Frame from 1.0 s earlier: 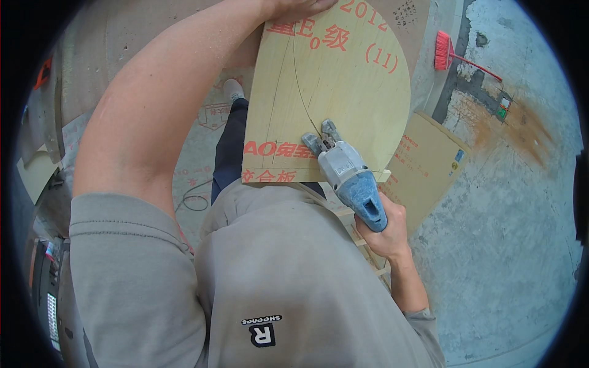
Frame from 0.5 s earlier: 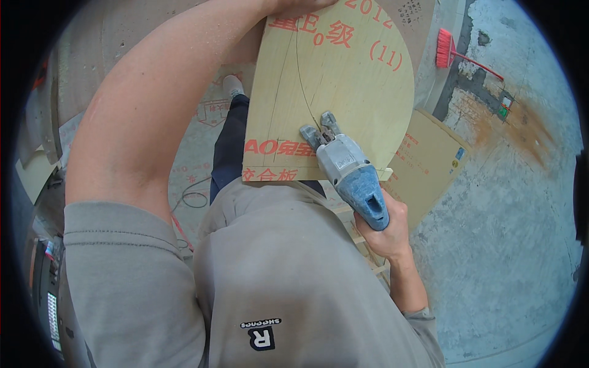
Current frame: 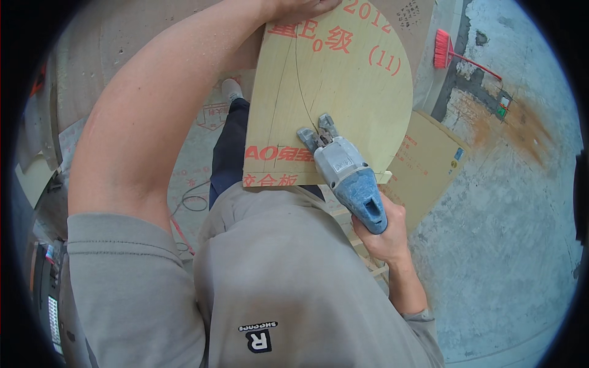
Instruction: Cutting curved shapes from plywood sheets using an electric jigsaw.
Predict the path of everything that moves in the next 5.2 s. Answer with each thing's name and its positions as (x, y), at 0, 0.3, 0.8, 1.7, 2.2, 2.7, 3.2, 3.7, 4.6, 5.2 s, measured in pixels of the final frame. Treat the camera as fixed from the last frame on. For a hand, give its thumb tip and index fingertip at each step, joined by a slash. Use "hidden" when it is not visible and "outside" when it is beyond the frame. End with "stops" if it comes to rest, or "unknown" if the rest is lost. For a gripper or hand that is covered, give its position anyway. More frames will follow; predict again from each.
curved plywood piece with red print: (328, 93) (329, 95) (330, 95) (332, 96) (334, 99) (337, 102) (338, 102) (339, 103) (332, 96) (338, 104)
right hand: (355, 218)/(359, 206) (357, 220)/(358, 205) (354, 221)/(357, 207) (352, 222)/(358, 210) (351, 223)/(358, 212) (350, 226)/(358, 215) (350, 228)/(359, 218) (350, 227)/(359, 217) stops

